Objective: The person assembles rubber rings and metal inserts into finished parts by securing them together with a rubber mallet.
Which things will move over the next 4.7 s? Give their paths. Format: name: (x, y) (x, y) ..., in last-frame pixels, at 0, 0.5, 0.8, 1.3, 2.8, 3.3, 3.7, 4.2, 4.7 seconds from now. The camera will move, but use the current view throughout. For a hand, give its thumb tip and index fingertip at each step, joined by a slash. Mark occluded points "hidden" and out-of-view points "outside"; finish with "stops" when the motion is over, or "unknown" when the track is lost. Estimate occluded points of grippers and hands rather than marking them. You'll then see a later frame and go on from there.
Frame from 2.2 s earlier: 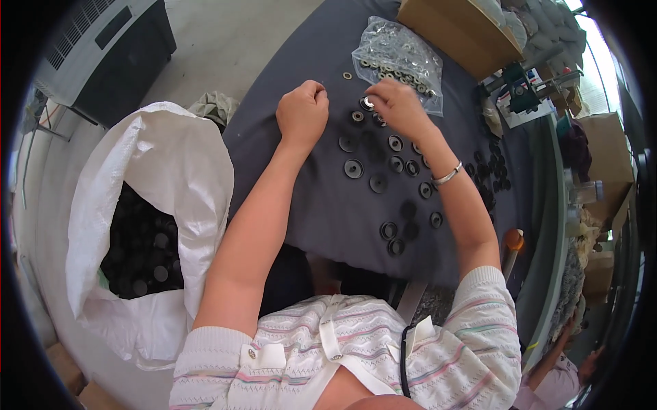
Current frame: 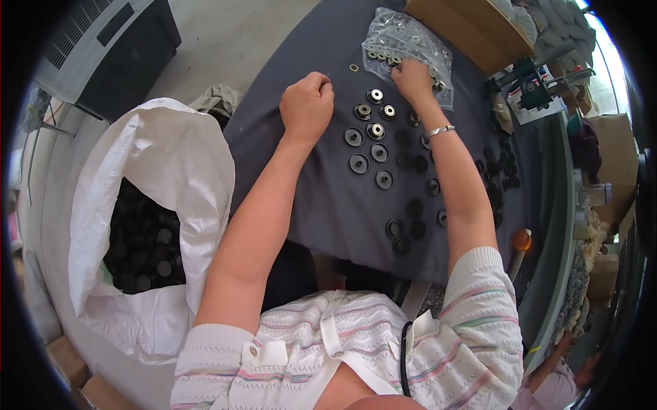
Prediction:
round metal insert: (397, 68) (404, 137) stops
round metal insert: hidden hidden hidden hidden hidden hidden hidden (402, 73) (359, 163)
right hand: (393, 71)/(400, 69) (405, 142)/(405, 132) (403, 141)/(403, 132) (394, 86)/(386, 74) (360, 141)/(356, 131) (349, 135)/(348, 125) (399, 82)/(403, 77) (403, 81)/(402, 74) (365, 169)/(361, 157)

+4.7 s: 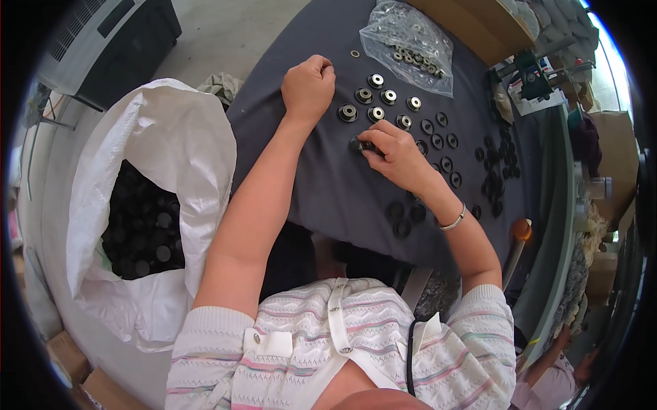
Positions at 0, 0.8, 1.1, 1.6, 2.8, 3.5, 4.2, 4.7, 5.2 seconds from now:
round metal insert: hidden hidden (397, 59) (384, 127) (382, 133) stops
round metal insert: hidden hidden hidden hidden (404, 59) (413, 133) (406, 144) stops
round metal insert: hidden hidden hidden hidden hidden hidden hidden (398, 48) (394, 152)
right hand: (368, 151)/(365, 139) (403, 63)/(398, 57) (401, 60)/(399, 57) (390, 130)/(388, 118) (403, 64)/(406, 61) (413, 137)/(412, 126) (412, 136)/(413, 126) (397, 53)/(399, 49) (399, 156)/(394, 142)

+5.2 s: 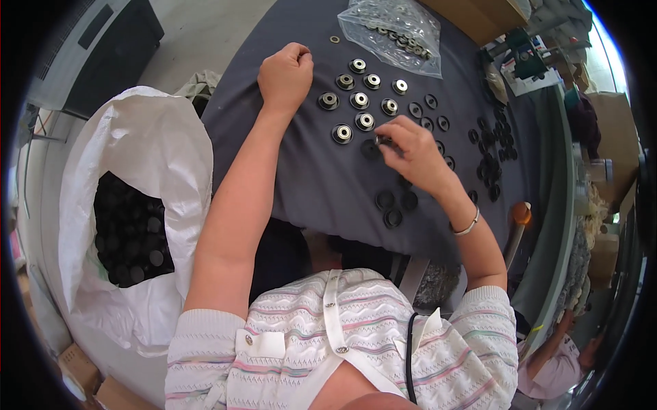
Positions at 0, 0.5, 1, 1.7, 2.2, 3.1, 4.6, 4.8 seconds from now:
round metal insert: (381, 139) (376, 146) (372, 151) stops
round metal insert: hidden hidden hidden (386, 45) (419, 108) (417, 107) stops
right hand: (387, 143)/(381, 129) (378, 153)/(377, 141) (388, 53)/(381, 44) (390, 49)/(384, 40) (424, 113)/(419, 101) (418, 111)/(416, 103) (435, 105)/(434, 97) (435, 102)/(434, 94)

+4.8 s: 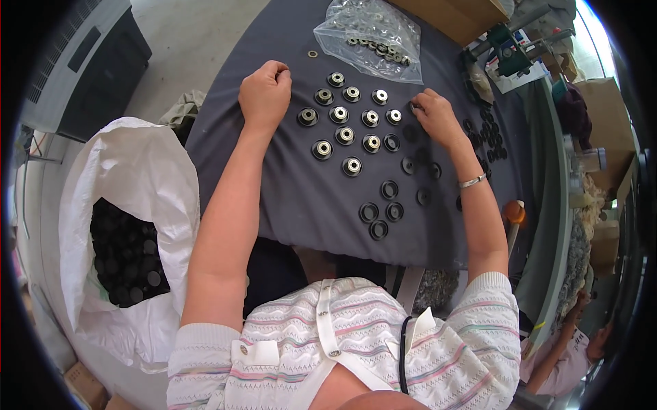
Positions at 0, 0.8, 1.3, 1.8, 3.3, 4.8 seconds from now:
round metal insert: hidden (382, 54) (416, 131) (409, 132) stops
right hand: (415, 108)/(414, 101) (387, 62)/(386, 58) (416, 133)/(414, 121) (412, 138)/(410, 127) (406, 85)/(404, 74) (386, 60)/(380, 54)

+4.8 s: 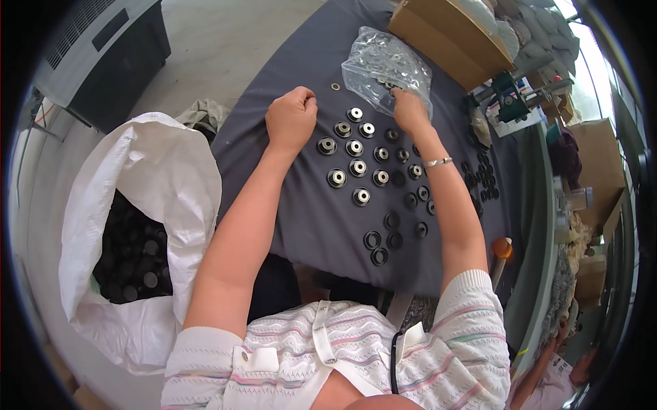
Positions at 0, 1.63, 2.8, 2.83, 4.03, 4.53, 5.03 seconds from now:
round metal insert: (394, 92) (420, 187) hidden hidden hidden hidden hidden
round metal insert: hidden hidden (389, 82) (390, 82) (411, 196) stops
right hand: (398, 98)/(393, 91) (421, 193)/(421, 183) (387, 87)/(390, 82) (387, 88)/(390, 83) (409, 197)/(411, 188) (386, 90)/(381, 84) (374, 90)/(373, 85)

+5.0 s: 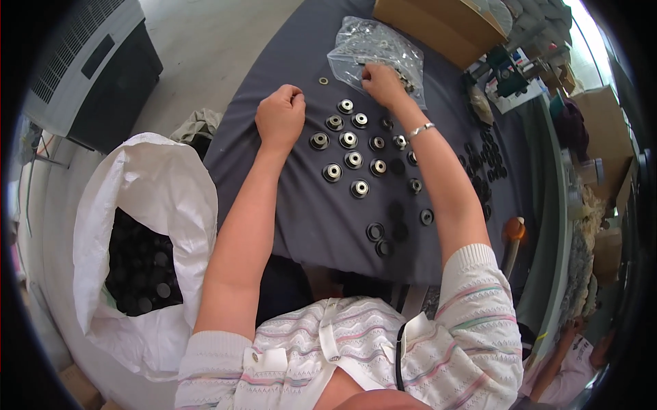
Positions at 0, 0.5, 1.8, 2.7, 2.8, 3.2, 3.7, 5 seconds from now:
round metal insert: (364, 78) (439, 178) (434, 185) stops
round metal insert: hidden hidden hidden (400, 98) (416, 136) (429, 215) (424, 210) (431, 213)
left hand: (300, 94)/(299, 93) (294, 90)/(293, 87) (294, 91)/(294, 90) (295, 89)/(294, 86) (290, 87)/(289, 86) (293, 89)/(292, 84) (293, 85)/(292, 82) (284, 74)/(281, 69)
right hand: (366, 79)/(365, 74) (439, 180)/(440, 170) (428, 145)/(429, 138) (399, 106)/(401, 94) (416, 144)/(419, 129) (424, 222)/(429, 210) (426, 214)/(427, 206) (486, 278)/(531, 278)

